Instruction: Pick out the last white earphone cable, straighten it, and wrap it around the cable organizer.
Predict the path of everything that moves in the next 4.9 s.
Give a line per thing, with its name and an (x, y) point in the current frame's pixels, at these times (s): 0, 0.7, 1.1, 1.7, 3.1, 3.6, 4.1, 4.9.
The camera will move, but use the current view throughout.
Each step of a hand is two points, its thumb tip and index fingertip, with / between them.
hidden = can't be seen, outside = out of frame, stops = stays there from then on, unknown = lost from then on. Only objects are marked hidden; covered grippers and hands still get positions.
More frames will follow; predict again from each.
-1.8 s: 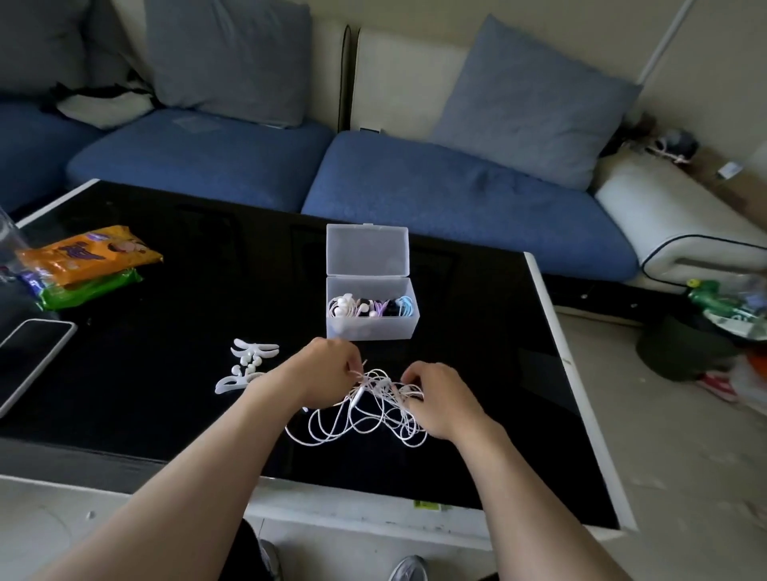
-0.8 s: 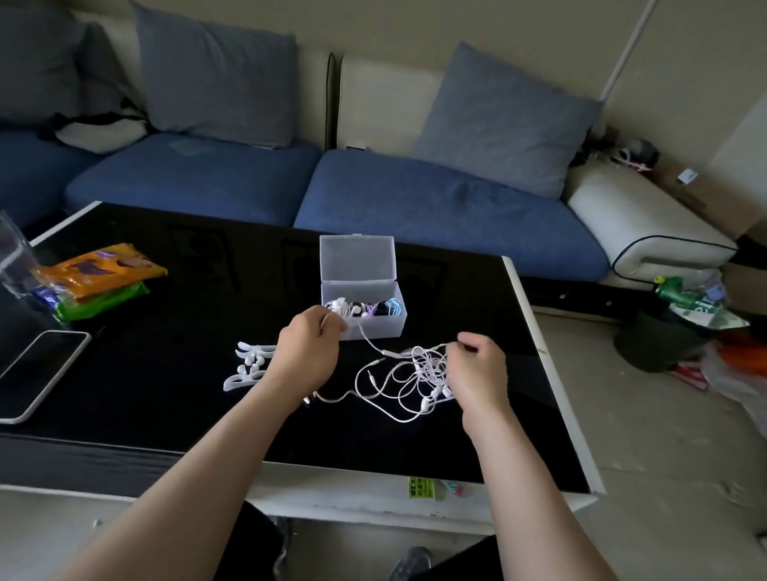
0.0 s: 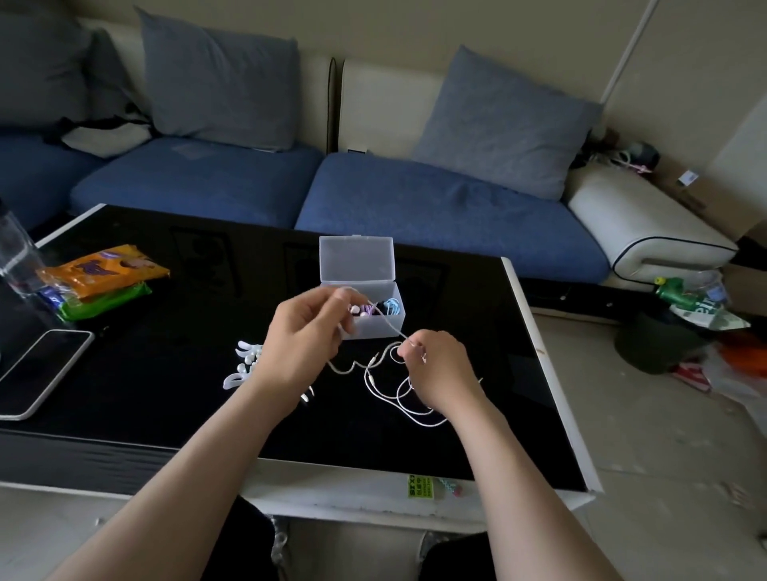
white earphones with long cable: (386, 347) (443, 334) (424, 365) (411, 365) (405, 355) (384, 381) (421, 419) (427, 384)
white earphones with inline remote: (401, 389) (462, 409) (462, 409) (462, 409) (462, 409) (462, 409) (462, 409) (413, 419)
left hand: (342, 293)/(366, 301) (360, 388)/(368, 297) (390, 361)/(379, 319) (424, 382)/(418, 355) (379, 301)/(402, 313) (381, 313)/(390, 343) (423, 417)/(407, 446) (427, 365)/(421, 375)
right hand: (408, 344)/(403, 362) (513, 323)/(502, 322) (490, 342)/(494, 324) (430, 373)/(422, 367) (423, 329)/(411, 352) (417, 361)/(395, 370) (443, 369)/(436, 371) (428, 349)/(428, 373)

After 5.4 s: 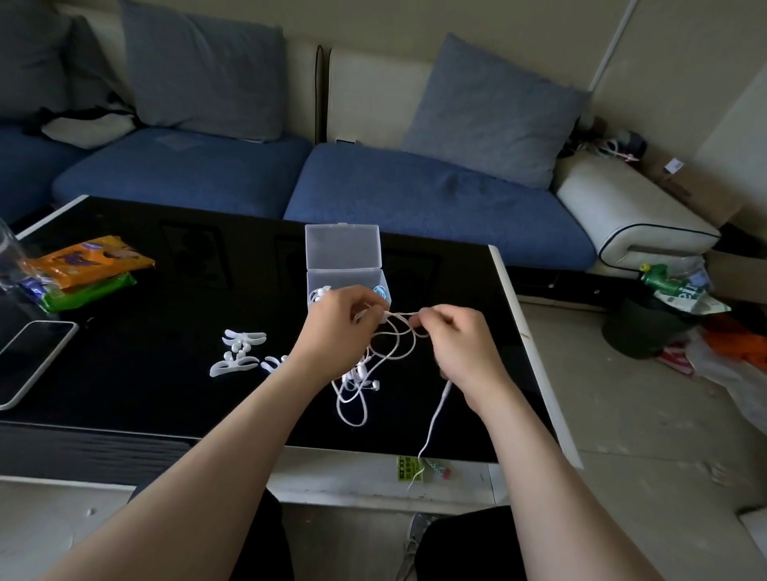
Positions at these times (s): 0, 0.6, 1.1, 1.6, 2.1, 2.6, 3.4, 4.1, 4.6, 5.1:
white earphones with long cable: (407, 329) (405, 330) (445, 318) (433, 339) (439, 332) (406, 333) stops
white earphones with inline remote: (360, 379) (363, 375) (371, 370) (387, 366) (379, 358) (370, 370) (367, 375) (366, 379) (367, 388) (372, 378)
left hand: (377, 306)/(386, 308) (351, 330)/(359, 319) (310, 345)/(334, 333) (404, 351)/(406, 328) (381, 319)/(377, 309) (389, 330)/(374, 316) (378, 311)/(387, 304) (394, 334)/(385, 319) (380, 315)/(387, 332) (385, 322)/(384, 308)
right hand: (425, 310)/(407, 322) (413, 308)/(408, 317) (507, 293)/(486, 286) (469, 281)/(451, 278) (490, 306)/(484, 303) (394, 329)/(387, 337) (403, 307)/(393, 308) (402, 314)/(397, 315) (404, 313)/(398, 313) (407, 308)/(400, 309)

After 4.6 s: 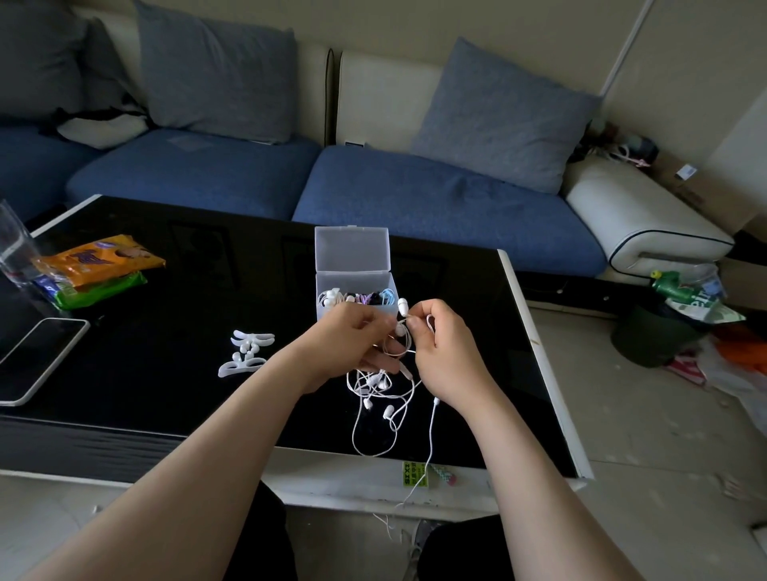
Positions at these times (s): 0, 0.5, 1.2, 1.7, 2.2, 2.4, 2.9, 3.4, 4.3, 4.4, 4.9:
white earphones with long cable: (417, 333) (419, 333) (424, 332) (415, 348) (428, 381) (425, 382) (418, 325) (394, 343) (396, 332) (396, 328) (388, 340)
white earphones with inline remote: (380, 393) (386, 383) (384, 376) (367, 387) stops
left hand: (391, 319)/(397, 336) (396, 326)/(394, 312) (369, 325)/(374, 326) (363, 307)/(382, 311) (389, 364)/(400, 377) (372, 387)/(386, 411) (378, 302)/(390, 319) (381, 322)/(390, 307) (391, 314)/(411, 331) (394, 314)/(413, 315) (367, 346)/(395, 336)
right hand: (414, 317)/(408, 316) (417, 312)/(411, 312) (420, 311)/(405, 320) (396, 335)/(391, 347) (429, 318)/(420, 325) (440, 316)/(435, 321) (457, 310)/(454, 354) (393, 355)/(427, 378) (417, 316)/(410, 320) (411, 323)/(403, 335) (376, 361)/(379, 383)

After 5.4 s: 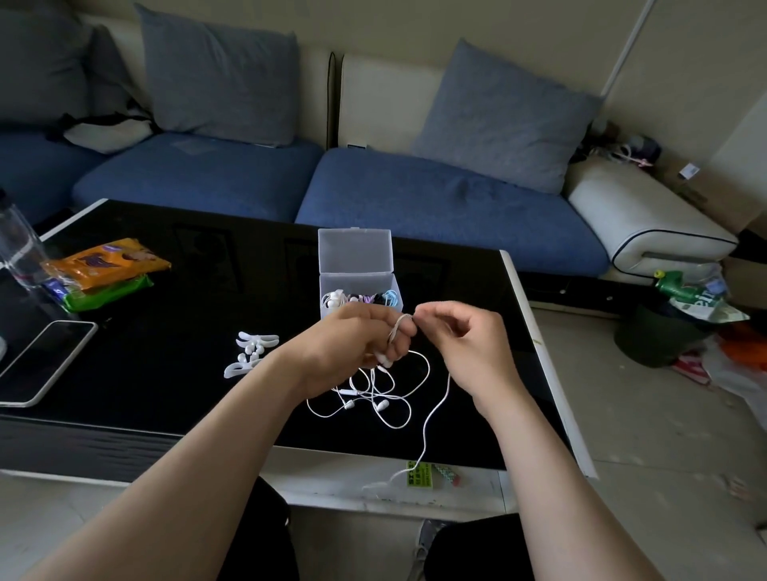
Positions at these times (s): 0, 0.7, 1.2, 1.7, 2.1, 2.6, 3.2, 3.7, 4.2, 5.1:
white earphones with long cable: (398, 335) (396, 342) (401, 328) (387, 342) (395, 329) (381, 327) (386, 313) (387, 351) (389, 320) (405, 334)
left hand: (388, 346)/(413, 339) (369, 355)/(395, 357) (393, 343)/(421, 334) (362, 350)/(392, 356) (402, 336)/(419, 329) (359, 340)/(391, 338) (379, 318)/(405, 310) (372, 368)/(387, 370) (384, 332)/(409, 318) (399, 359)/(414, 354)
right hand: (421, 315)/(417, 312) (408, 342)/(406, 362) (420, 305)/(411, 340) (401, 341)/(396, 363) (423, 312)/(415, 330) (392, 359)/(382, 377) (413, 331)/(399, 346) (398, 350)/(388, 363) (418, 328)/(407, 335) (420, 315)/(416, 320)

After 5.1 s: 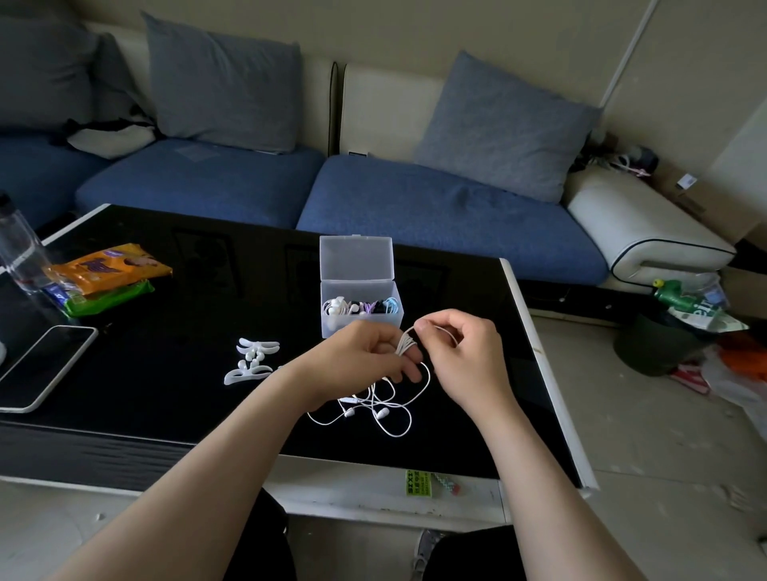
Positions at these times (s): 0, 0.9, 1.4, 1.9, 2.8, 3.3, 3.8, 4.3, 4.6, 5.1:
white earphones with long cable: (406, 343) (384, 324) (378, 327) (371, 325) (329, 298) (308, 274) (295, 267) (305, 262) (314, 265) (331, 268)
white cable organizer clip: (288, 369) (288, 369) (288, 369) (288, 369) (288, 369) (288, 369) (288, 369) (289, 367) (310, 326) (368, 262)
left hand: (400, 368)/(415, 363) (384, 357)/(401, 330) (369, 348)/(389, 334) (369, 356)/(391, 342) (323, 281)/(326, 300) (311, 253)/(316, 278) (293, 259)/(300, 268) (304, 252)/(308, 261) (311, 251)/(310, 261) (330, 255)/(335, 267)
right hand: (421, 323)/(417, 329) (400, 340)/(387, 340) (393, 357)/(386, 364) (371, 330)/(383, 308) (326, 296)/(325, 303) (325, 282)/(317, 282) (299, 316)/(292, 325) (292, 382)/(300, 375) (305, 335)/(324, 340) (375, 262)/(368, 260)

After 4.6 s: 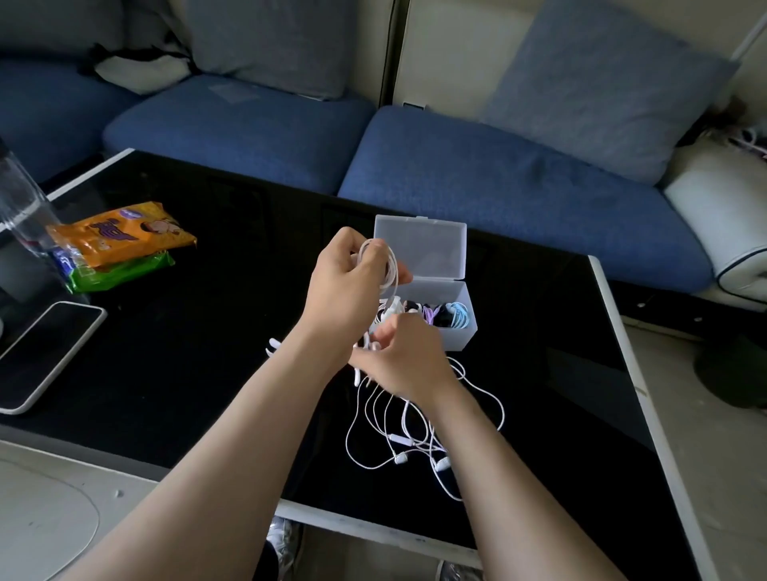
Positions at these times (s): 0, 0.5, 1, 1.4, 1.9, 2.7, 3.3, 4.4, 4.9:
white earphones with long cable: (379, 270) (400, 273) (447, 292) (467, 307) (461, 298) (461, 307) (463, 302) (467, 297) (476, 295)
white cable organizer clip: (364, 352) (464, 279) (498, 288) (511, 305) (502, 317) (493, 317) (500, 318) (483, 289) (484, 289)
left hand: (376, 249)/(375, 264) (400, 254)/(406, 272) (457, 274)/(469, 303) (477, 256)/(490, 303) (449, 251)/(447, 287) (456, 263)/(439, 294) (462, 280)/(454, 303) (495, 290)/(490, 292) (469, 284)/(485, 286)
right hand: (355, 355)/(378, 362) (461, 270)/(451, 265) (463, 304)/(477, 267) (470, 310)/(483, 285) (453, 322)/(473, 304) (452, 313)/(458, 296) (465, 304)/(465, 300) (463, 310)/(465, 270) (462, 296)/(478, 270)

